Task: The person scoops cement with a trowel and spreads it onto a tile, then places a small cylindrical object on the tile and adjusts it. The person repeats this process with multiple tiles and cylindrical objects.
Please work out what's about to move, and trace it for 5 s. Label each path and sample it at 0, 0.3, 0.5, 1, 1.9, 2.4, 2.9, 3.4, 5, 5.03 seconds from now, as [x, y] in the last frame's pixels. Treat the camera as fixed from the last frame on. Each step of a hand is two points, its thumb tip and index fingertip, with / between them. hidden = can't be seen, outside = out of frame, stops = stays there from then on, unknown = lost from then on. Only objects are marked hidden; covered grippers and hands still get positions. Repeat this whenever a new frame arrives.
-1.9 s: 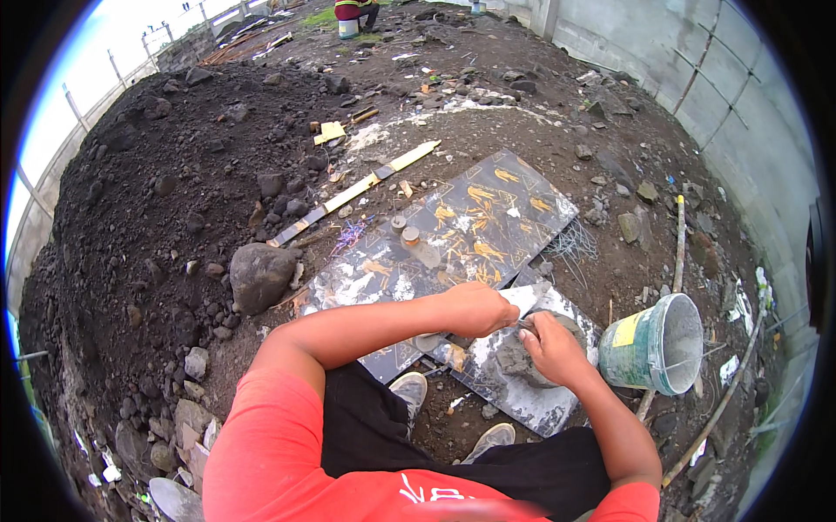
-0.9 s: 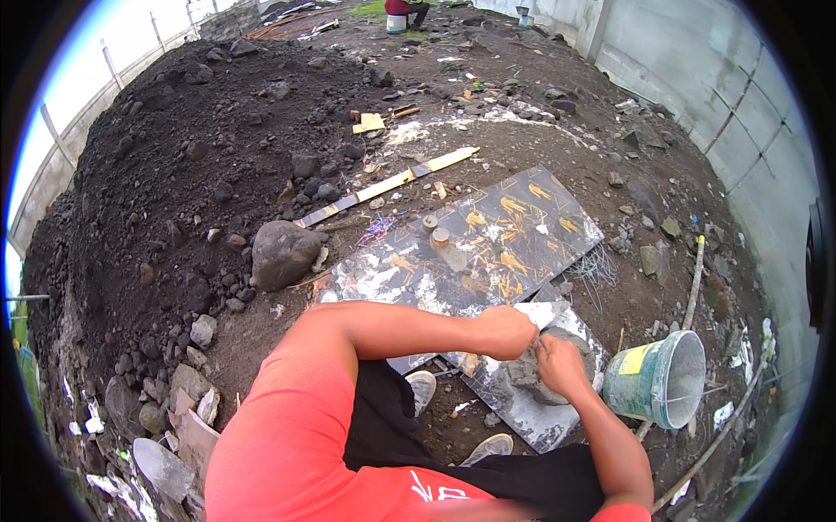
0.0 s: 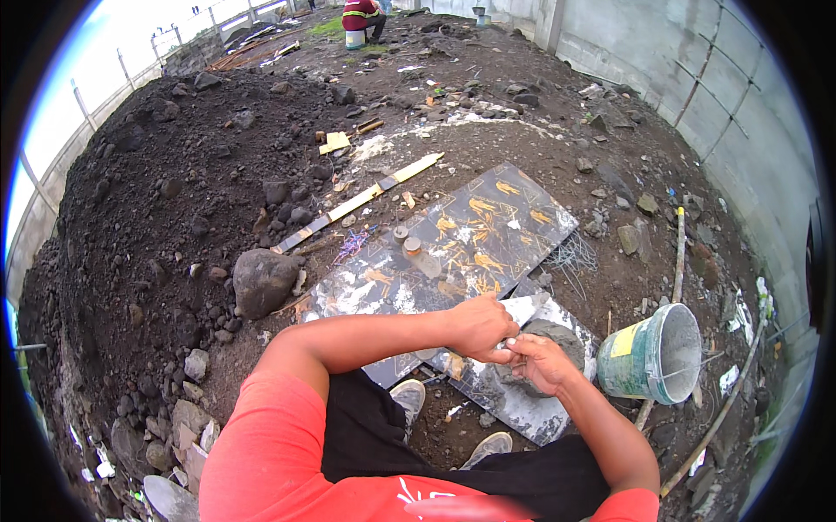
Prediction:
steel trowel with wooden handle: [517, 313] [525, 311] [523, 314] [532, 305] [533, 303] [521, 308] [524, 308] [523, 308] [511, 315] [511, 315]
left hand: [504, 357]/[496, 336] [516, 346]/[507, 317] [522, 346]/[512, 312] [532, 333]/[512, 309] [535, 318]/[519, 307] [526, 322]/[507, 306] [529, 325]/[506, 319] [524, 325]/[504, 319] [502, 318]/[496, 312] [501, 318]/[495, 312]
right hand: [512, 341]/[509, 347] [521, 330]/[515, 333] [524, 328]/[524, 333] [533, 311]/[533, 317] [542, 302]/[539, 309] [547, 306]/[540, 308] [543, 309]/[537, 313] [539, 312]/[536, 316] [547, 313]/[540, 317] [546, 313]/[539, 316]

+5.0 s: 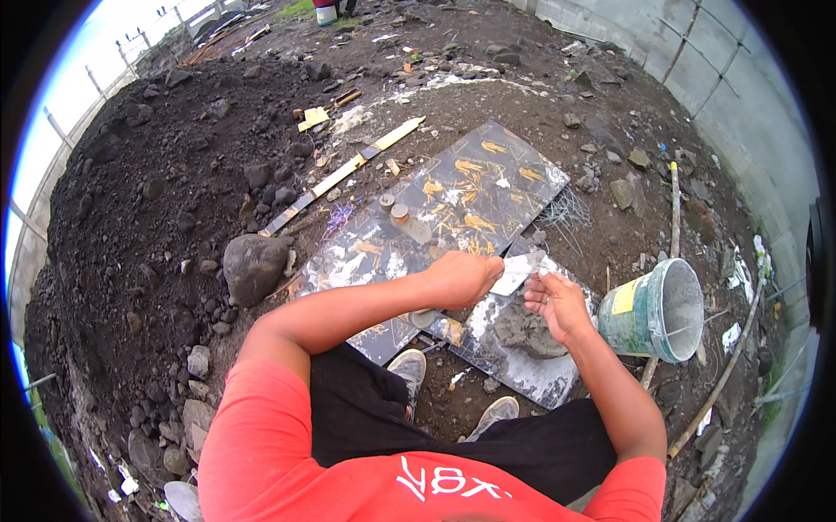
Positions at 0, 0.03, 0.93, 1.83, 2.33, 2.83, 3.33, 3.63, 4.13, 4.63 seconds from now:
steel trowel with wooden handle: [507, 275] [507, 276] [488, 283] stops
left hand: [496, 279]/[490, 274] [496, 279]/[489, 274] [409, 205]/[402, 207] [381, 201]/[378, 205] [385, 206]/[381, 209] [385, 201]/[379, 196] [395, 232]/[389, 208] stops
right hand: [543, 272]/[536, 276] [543, 272]/[535, 276] [511, 297]/[505, 304] [504, 314]/[498, 325] [503, 318]/[499, 331] [505, 321]/[499, 335] [508, 331]/[504, 342] [506, 334]/[502, 345] [505, 340]/[502, 350] [506, 342]/[503, 351]

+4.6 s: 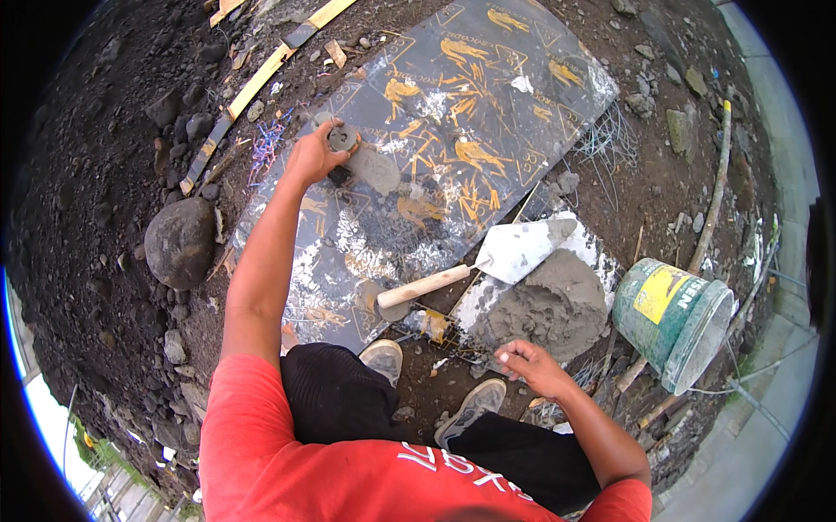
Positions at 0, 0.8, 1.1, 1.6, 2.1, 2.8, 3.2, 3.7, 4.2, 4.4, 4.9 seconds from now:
orange pipe ring mold: [344, 140] [341, 137] [339, 135] [317, 110] [299, 154] outside [460, 475] [446, 450] [430, 406] [454, 399] [557, 417]
left hand: [345, 155]/[337, 122] [343, 153]/[335, 121] [342, 150]/[332, 118] [324, 128]/[307, 90] [303, 178]/[278, 110] [476, 506]/[528, 495] [454, 470]/[470, 441] [443, 443]/[448, 422] [429, 403]/[428, 376] [451, 396]/[456, 362] [558, 418]/[539, 362]
right hand: [501, 356]/[496, 357] [503, 354]/[498, 356] [505, 353]/[501, 354] [508, 352]/[502, 353] [501, 368]/[495, 365] [537, 423]/[530, 416] [542, 385]/[536, 377] [571, 400]/[567, 386] [533, 406]/[543, 384] [539, 406]/[552, 377] [536, 429]/[586, 378]

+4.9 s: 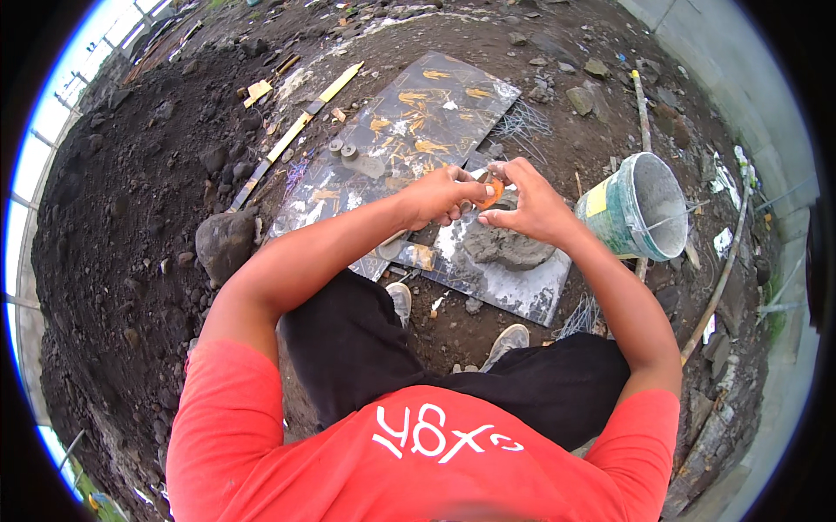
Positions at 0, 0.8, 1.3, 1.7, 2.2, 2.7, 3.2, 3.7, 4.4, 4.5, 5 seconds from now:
orange pipe ring mold: [489, 193] [440, 166] [458, 190] [422, 183] [436, 178] [461, 194] [630, 281] [652, 406] hidden hidden hidden
green bucket with yellow label: [632, 209] [631, 210] [639, 230] [671, 323] [642, 414] [611, 433] [607, 439] stops
left hand: [490, 193]/[474, 191] [442, 162]/[431, 167] [458, 197]/[443, 177] [425, 187]/[417, 169] [442, 182]/[429, 162] [465, 202]/[454, 177] [604, 297]/[630, 249] [608, 268]/[624, 222] [412, 184]/[401, 176] [422, 190]/[410, 181] [416, 205]/[404, 195]
right hand: [486, 219]/[495, 167] [679, 200]/[689, 222] [725, 210]/[717, 230] [771, 296]/[758, 315] [706, 433]/[685, 445] [649, 468]/[629, 474] [675, 393]/[681, 373] [650, 399]/[656, 399] [539, 401]/[545, 400] [550, 399]/[554, 400] [576, 400]/[573, 403]

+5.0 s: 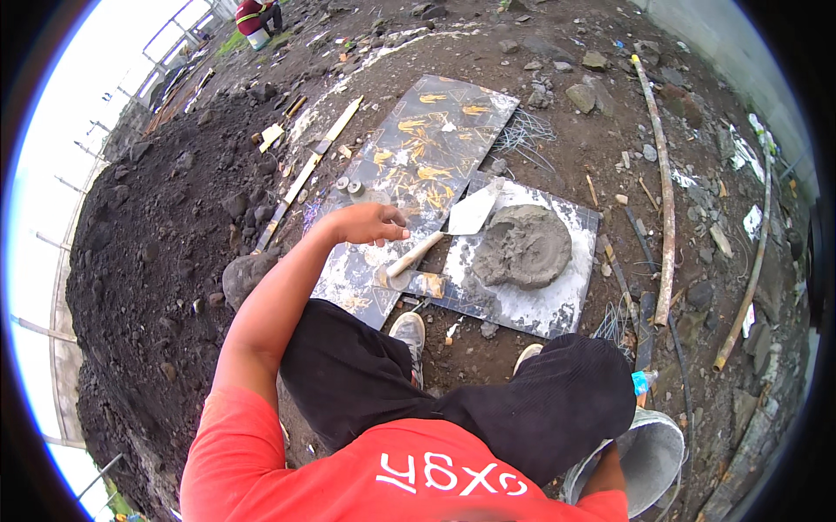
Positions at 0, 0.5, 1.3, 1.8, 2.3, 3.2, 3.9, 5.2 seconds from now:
orange pipe ring mold: hidden hidden hidden hidden hidden [688, 403] [538, 168] [616, 222]
left hand: [408, 237]/[400, 227] [402, 220]/[397, 222] [406, 221]/[400, 220] [408, 229]/[403, 225] [406, 232]/[401, 228] [560, 256]/[556, 253] [543, 199]/[535, 208] [402, 194]/[397, 192]
right hand: [611, 416]/[608, 419] [617, 417]/[612, 419] [619, 420]/[613, 421] [621, 419]/[615, 421] [626, 417]/[619, 418] [679, 400]/[681, 410] [523, 162]/[526, 175] [608, 237]/[616, 201]

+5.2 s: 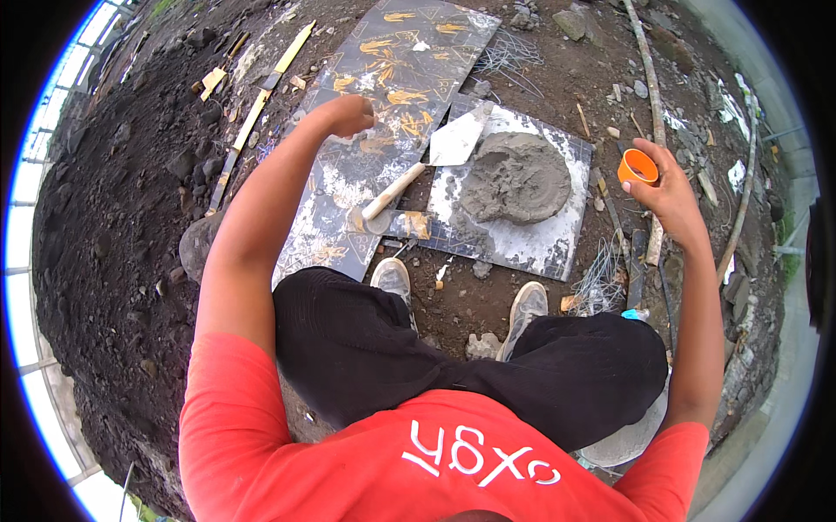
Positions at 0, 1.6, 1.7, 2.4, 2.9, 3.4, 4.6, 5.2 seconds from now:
steel trowel with wooden handle: [436, 158] [351, 187] [351, 188] [292, 211] [436, 166] [497, 136] [526, 137] [411, 85]
orange pipe ring mold: [637, 170] [523, 138] [523, 137] [455, 201] [451, 208] [498, 179] [523, 175] [430, 138]
large dark plywood board with orange print: [367, 138] [367, 138] [367, 138] [367, 138] [341, 169] [359, 160] [358, 187] [352, 177]
left hand: [375, 124]/[368, 121] [325, 242]/[325, 217] [325, 245]/[325, 220] [331, 257]/[322, 255] [299, 298]/[289, 312] [288, 296]/[295, 303] [298, 354]/[299, 364] [413, 148]/[409, 139]
right hand: [630, 185]/[636, 145] [511, 149]/[524, 127] [512, 148]/[527, 125] [438, 185]/[439, 188] [425, 193]/[434, 195] [476, 153]/[482, 161] [502, 145]/[511, 156] [391, 118]/[402, 127]

